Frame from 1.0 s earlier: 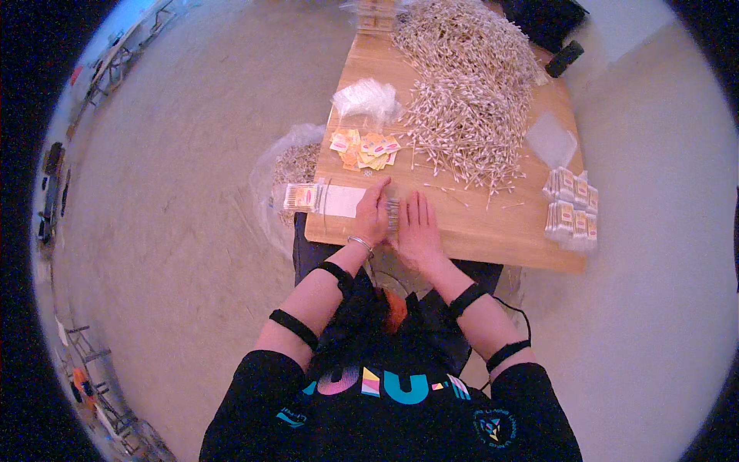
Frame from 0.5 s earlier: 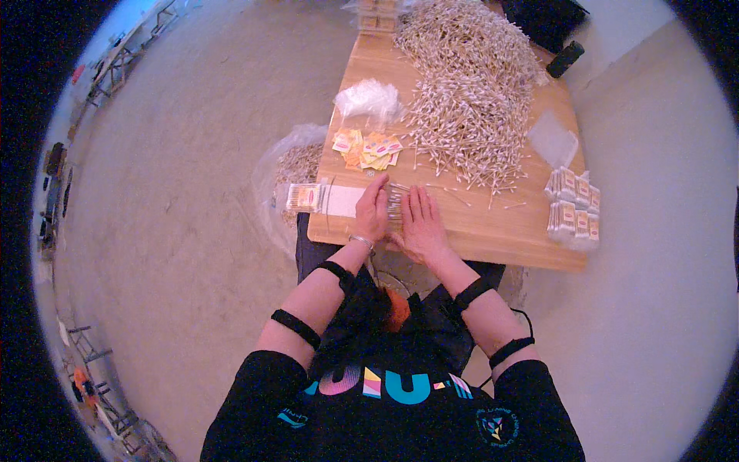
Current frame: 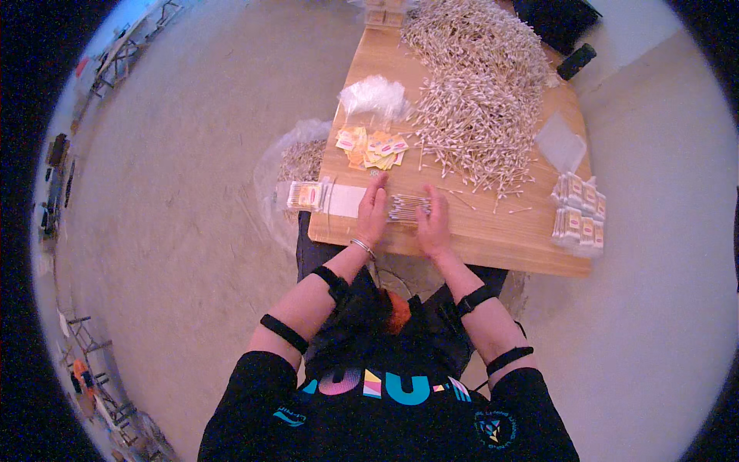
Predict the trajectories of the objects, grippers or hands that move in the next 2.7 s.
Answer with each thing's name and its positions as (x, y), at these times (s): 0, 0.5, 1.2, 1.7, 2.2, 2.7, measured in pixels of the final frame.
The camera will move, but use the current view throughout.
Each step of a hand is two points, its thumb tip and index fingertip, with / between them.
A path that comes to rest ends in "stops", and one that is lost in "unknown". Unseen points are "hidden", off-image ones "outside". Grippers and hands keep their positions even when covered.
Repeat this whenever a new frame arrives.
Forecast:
right hand: (414, 209)/(427, 184) (418, 200)/(428, 179) (392, 237)/(408, 199) (411, 203)/(411, 188) (412, 206)/(411, 191) (414, 199)/(422, 177)

